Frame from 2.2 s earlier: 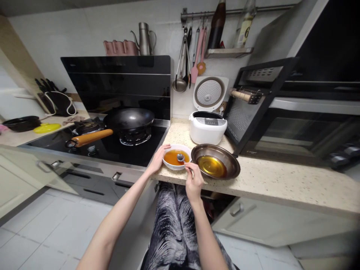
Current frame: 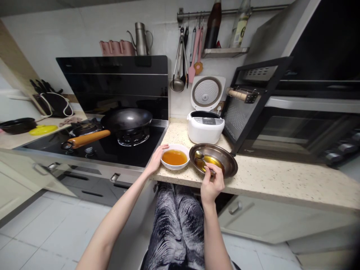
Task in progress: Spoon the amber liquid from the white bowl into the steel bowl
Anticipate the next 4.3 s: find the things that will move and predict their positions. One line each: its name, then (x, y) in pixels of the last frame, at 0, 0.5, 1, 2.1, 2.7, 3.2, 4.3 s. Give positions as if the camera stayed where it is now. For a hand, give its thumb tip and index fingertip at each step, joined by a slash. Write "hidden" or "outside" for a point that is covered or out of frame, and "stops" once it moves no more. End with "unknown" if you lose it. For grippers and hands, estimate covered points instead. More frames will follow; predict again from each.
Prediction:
metal spoon: (204, 161) (201, 161) (196, 162) (183, 162) (185, 161) (191, 160) (202, 161)
right hand: (208, 168)/(206, 166) (204, 173)/(195, 166) (201, 170)/(198, 168) (189, 166)/(186, 165) (192, 167)/(189, 167) (201, 168)/(197, 168) (204, 171)/(198, 165)

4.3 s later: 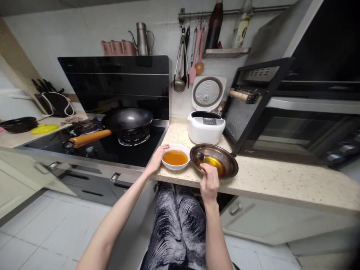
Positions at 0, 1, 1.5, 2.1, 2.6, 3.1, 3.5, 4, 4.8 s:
metal spoon: (202, 161) (182, 162) (182, 162) (189, 161) (203, 160) (201, 162) (204, 161) (181, 163) (181, 162)
right hand: (204, 171)/(199, 165) (186, 167)/(182, 166) (190, 167)/(186, 166) (199, 169)/(195, 167) (210, 168)/(208, 166) (203, 170)/(197, 164) (209, 170)/(206, 166) (186, 168)/(182, 166) (186, 168)/(184, 166)

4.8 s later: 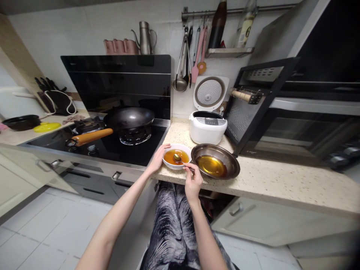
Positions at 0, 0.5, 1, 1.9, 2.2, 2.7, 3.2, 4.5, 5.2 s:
metal spoon: (182, 162) (186, 163) (193, 160) (205, 162) (203, 161) (185, 161) (183, 162) (202, 159) (204, 161)
right hand: (187, 168)/(185, 165) (191, 168)/(188, 167) (201, 168)/(197, 166) (207, 170)/(202, 165) (205, 171)/(198, 165) (189, 169)/(185, 167) (187, 167)/(183, 166) (210, 168)/(207, 167) (205, 170)/(200, 164)

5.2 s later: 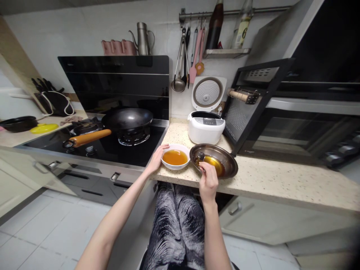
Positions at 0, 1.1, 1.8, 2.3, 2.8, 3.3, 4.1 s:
metal spoon: (202, 161) (182, 162) (182, 162) (191, 160) (202, 161) (203, 161) (184, 162)
right hand: (203, 169)/(198, 164) (186, 168)/(182, 166) (191, 167)/(187, 166) (202, 168)/(198, 167) (210, 168)/(208, 166) (206, 171)/(199, 166) (189, 170)/(184, 168)

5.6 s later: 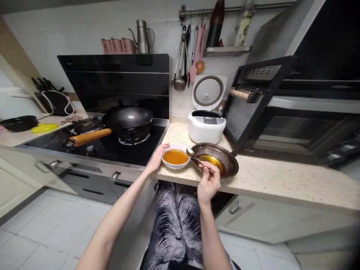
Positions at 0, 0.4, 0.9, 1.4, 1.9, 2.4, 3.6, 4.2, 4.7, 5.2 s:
metal spoon: (196, 158) (206, 160) (203, 161) (207, 158) (185, 159) (182, 161) (191, 159) (211, 159) stops
right hand: (207, 167)/(204, 166) (212, 167)/(210, 165) (205, 171)/(198, 164) (209, 169)/(204, 164) (189, 170)/(185, 168) (185, 168)/(180, 166) (199, 167)/(194, 166) (215, 167)/(213, 165) (210, 170)/(202, 163) (211, 170)/(205, 164)

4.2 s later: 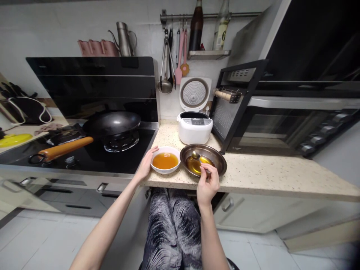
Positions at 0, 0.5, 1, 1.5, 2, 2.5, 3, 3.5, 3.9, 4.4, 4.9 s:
metal spoon: (200, 161) (196, 161) (198, 162) (198, 163) (199, 165) (197, 164) (197, 164) (196, 163) (184, 163) (174, 165) (171, 165)
left hand: (152, 153)/(159, 150) (153, 153)/(155, 144) (153, 153)/(152, 143) (153, 153)/(160, 151) (152, 153)/(158, 148) (153, 153)/(153, 142) (152, 153)/(157, 148) (152, 153)/(156, 146) (151, 152)/(158, 149) stops
right hand: (204, 169)/(202, 167) (200, 172)/(192, 166) (201, 172)/(195, 167) (201, 171)/(196, 168) (203, 171)/(199, 167) (201, 171)/(197, 168) (200, 170)/(196, 168) (199, 171)/(195, 168) (192, 171)/(188, 169) (178, 170)/(173, 169) (178, 170)/(174, 169)

